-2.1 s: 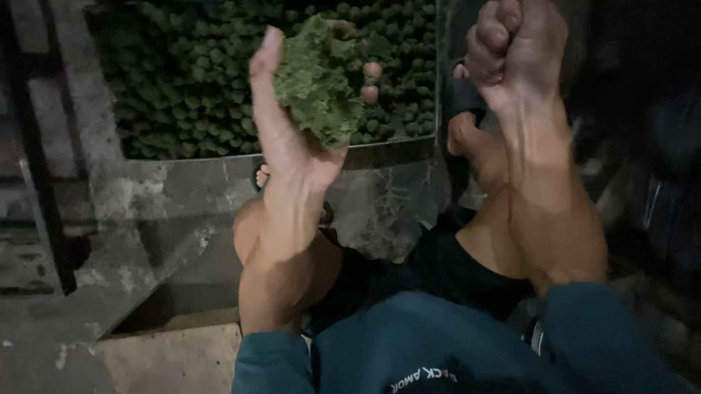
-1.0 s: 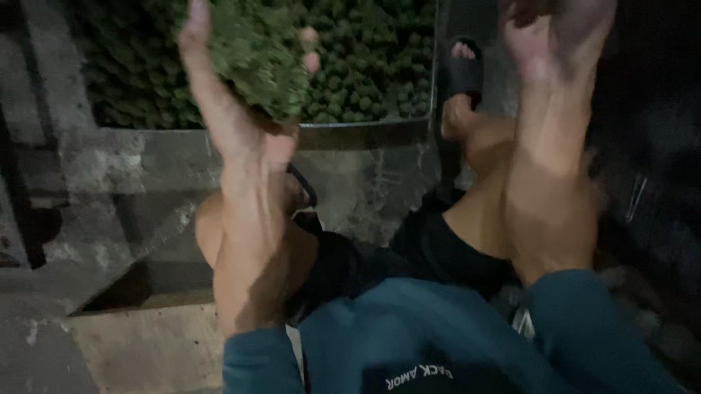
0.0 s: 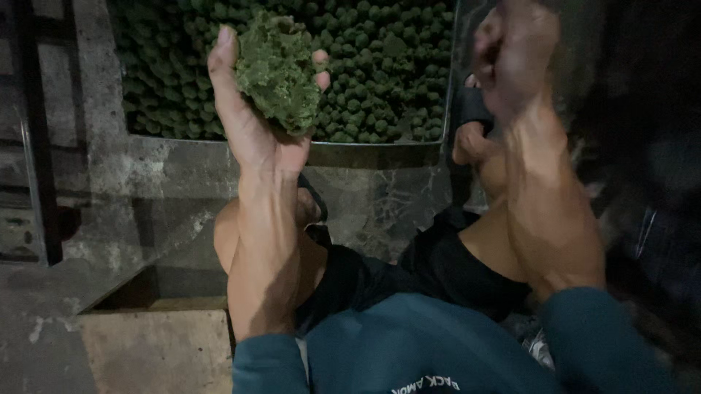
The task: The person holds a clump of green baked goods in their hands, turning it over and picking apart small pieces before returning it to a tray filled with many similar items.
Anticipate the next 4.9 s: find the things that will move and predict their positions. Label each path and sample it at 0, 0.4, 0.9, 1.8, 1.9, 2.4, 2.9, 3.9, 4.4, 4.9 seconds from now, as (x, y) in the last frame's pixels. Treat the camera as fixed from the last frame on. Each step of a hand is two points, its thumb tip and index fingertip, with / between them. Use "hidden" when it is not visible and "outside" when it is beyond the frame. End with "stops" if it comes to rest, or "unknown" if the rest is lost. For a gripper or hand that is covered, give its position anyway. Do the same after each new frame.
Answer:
large clump of green dough: (278, 72) (210, 88) (275, 99) (367, 111) (371, 111) (372, 126) (385, 124) (335, 100) (362, 113) (374, 126)
small green dough ball: (490, 57) (444, 68) (394, 80) (437, 76) (444, 84) (443, 77) (399, 96) (433, 76) (453, 64) (411, 91)
left hand: (216, 49)/(271, 26) (135, 68)/(199, 42) (214, 69)/(277, 58) (348, 80)/(379, 91) (350, 81)/(377, 91) (354, 89)/(378, 93) (373, 84)/(382, 82) (302, 57)/(338, 57) (340, 71)/(360, 61) (373, 95)/(386, 71)
right hand: outside/(501, 49) (469, 58)/(453, 78) (382, 93)/(379, 73) (443, 53)/(430, 50) (443, 39)/(438, 48) (424, 74)/(429, 76) (390, 100)/(402, 93) outside/(491, 38) (460, 25)/(450, 24) (392, 93)/(394, 70)

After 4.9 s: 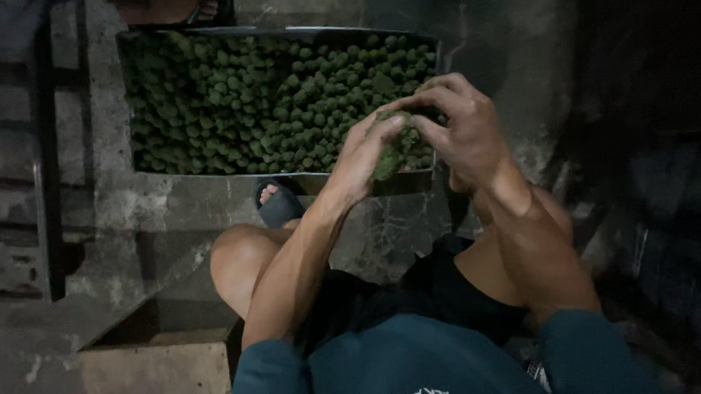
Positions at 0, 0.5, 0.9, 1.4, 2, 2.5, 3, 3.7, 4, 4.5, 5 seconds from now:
large clump of green dough: (394, 146) (391, 133) (363, 124) (356, 122) (357, 127) (360, 143) (375, 148) (379, 145) (360, 135) (335, 128) (338, 131)
small green dough ball: (429, 116) (489, 75) (489, 102) (478, 108) (467, 115) (378, 103) (405, 102) (447, 102) (462, 102) (486, 101) (512, 100)
left hand: (396, 118)/(406, 100) (381, 102)/(395, 95) (338, 93)/(374, 85) (328, 92)/(366, 82) (329, 93)/(362, 84) (328, 112)/(364, 114) (356, 120)/(375, 127) (358, 107)/(393, 117) (335, 96)/(379, 104) (298, 91)/(349, 88) (305, 92)/(350, 92)
right hand: (413, 117)/(415, 99) (504, 56)/(487, 58) (518, 39)/(505, 87) (519, 46)/(509, 97) (484, 58)/(476, 103) (399, 110)/(394, 89) (373, 160)/(367, 121) (444, 80)/(446, 90) (484, 65)/(470, 92) (502, 52)/(490, 92) (541, 43)/(518, 91)

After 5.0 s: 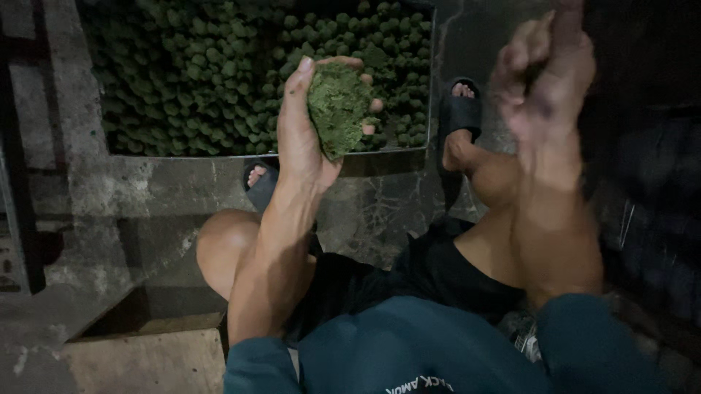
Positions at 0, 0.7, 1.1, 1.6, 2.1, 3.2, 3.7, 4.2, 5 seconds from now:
large clump of green dough: (338, 108) (300, 89) (257, 92) (333, 113) (378, 130) (375, 126) (386, 110) (352, 110) (306, 116)
small green dough ball: (533, 74) (527, 92) (501, 86) (415, 79) hidden hidden (460, 56) (470, 70) (497, 40)
left hand: (302, 62)/(353, 62) (245, 52)/(314, 41) (185, 66)/(262, 50) (272, 72)/(347, 73) (359, 95)/(386, 109) (362, 77)/(392, 81) (385, 79)/(398, 73) (320, 61)/(367, 78) (259, 69)/(316, 79)
right hand: (574, 7)/(541, 64) (562, 25)/(539, 82) (514, 52)/(492, 78) (398, 86)/(389, 66) (370, 138)/(358, 112) (383, 123)/(379, 84) (475, 41)/(457, 28) (524, 25)/(505, 66) (515, 19)/(491, 20)

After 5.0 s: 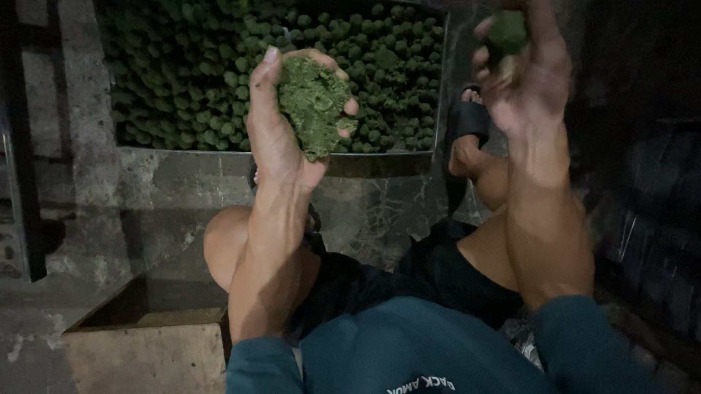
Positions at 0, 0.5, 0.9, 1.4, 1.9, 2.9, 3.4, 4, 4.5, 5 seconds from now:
large clump of green dough: (313, 105) (288, 100) (295, 91) (269, 65) (265, 57) (304, 45) (307, 43) (303, 46) (309, 41) (299, 50)
small green dough ball: (507, 33) (446, 83) hidden hidden hidden hidden hidden hidden hidden hidden
small green dough ball: hidden hidden hidden hidden (431, 51) (427, 86) (423, 81) (440, 97) (443, 85) (446, 70)
left hand: (267, 54)/(324, 67) (234, 56)/(301, 64) (243, 50)/(302, 53) (225, 28)/(278, 28) (224, 24)/(278, 43) outside/(320, 15) outside/(326, 6) outside/(324, 9) outside/(324, 4) outside/(312, 6)
right hand: (526, 12)/(501, 13) (464, 51)/(452, 67) (430, 111)/(441, 128) (401, 80)/(411, 64) (419, 47)/(432, 36) (439, 67)/(422, 70) (436, 65)/(425, 69) (452, 78)/(443, 81) (470, 64)/(467, 64) (452, 84)/(452, 93)

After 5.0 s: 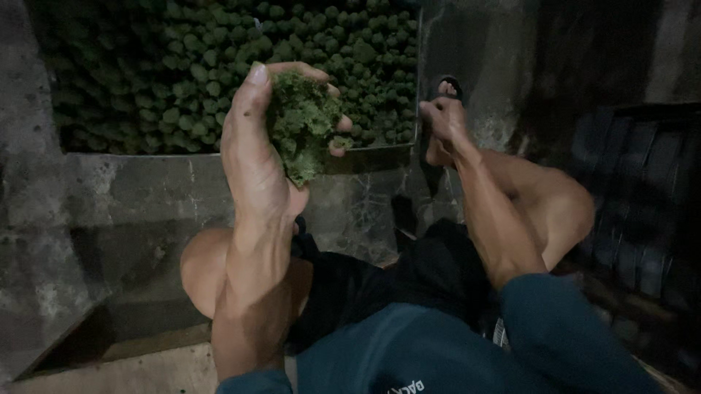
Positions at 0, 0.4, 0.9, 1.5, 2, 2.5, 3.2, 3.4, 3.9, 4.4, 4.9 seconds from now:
large clump of green dough: (302, 124) (330, 141) (373, 119) (374, 130) (340, 136) (323, 132) (380, 141) (360, 131) (317, 123) (314, 127) (276, 148)
small green dough ball: (425, 93) (430, 81) (414, 107) (495, 62) (520, 46) (477, 49) (422, 126) (472, 88) (459, 91) hidden hidden
left hand: (252, 74)/(312, 74) (304, 96)/(341, 98) (392, 103)/(393, 99) (376, 95)/(388, 95) (340, 105)/(350, 87) (319, 94)/(331, 81) (391, 113)/(389, 110) (358, 94)/(365, 89) (288, 77)/(311, 76) (284, 85)/(309, 86) (237, 107)/(270, 101)
right hand: (427, 101)/(428, 109) (435, 74)/(433, 66) (392, 113)/(393, 88) (530, 17)/(500, 51) (545, 16)/(516, 32) (505, 18)/(481, 32) (401, 117)/(403, 98) (458, 70)/(452, 63) (488, 36)/(469, 75) (466, 35)/(454, 77) (403, 107)/(404, 117)

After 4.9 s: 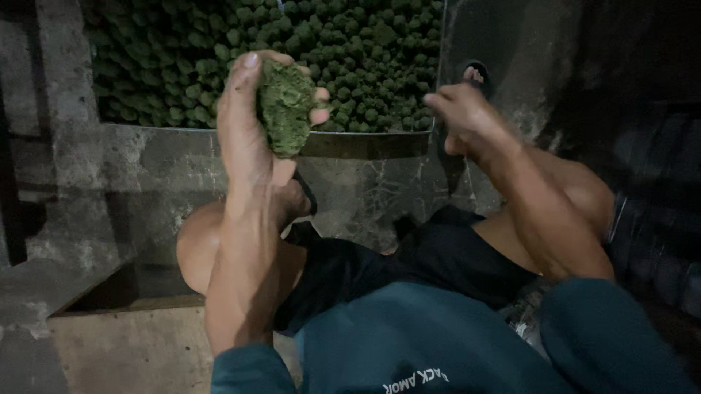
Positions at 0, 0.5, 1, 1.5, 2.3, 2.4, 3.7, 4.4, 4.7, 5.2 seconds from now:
large clump of green dough: (285, 107) (354, 58) (365, 35) (313, 57) (299, 68) (296, 65) (299, 85) (415, 41) (417, 34) (423, 34)
small green dough ball: hidden hidden hidden hidden hidden hidden hidden hidden (475, 41) (460, 51)
left hand: (246, 61)/(281, 60) (308, 52)/(341, 26) (308, 25)/(341, 0) (252, 19)/(322, 25) (246, 31)/(307, 33) (240, 28)/(303, 27) (243, 54)/(306, 51) (379, 39)/(384, 9) (378, 25)/(426, 19) (398, 28)/(424, 24)
right hand: (429, 85)/(431, 96) (369, 104)/(375, 47) (413, 45)/(409, 25) (512, 10)/(490, 56) (547, 1)/(518, 54) (547, 1)/(520, 34) (419, 104)/(416, 99) (422, 77)/(431, 35) (489, 49)/(490, 22) (438, 58)/(460, 16)

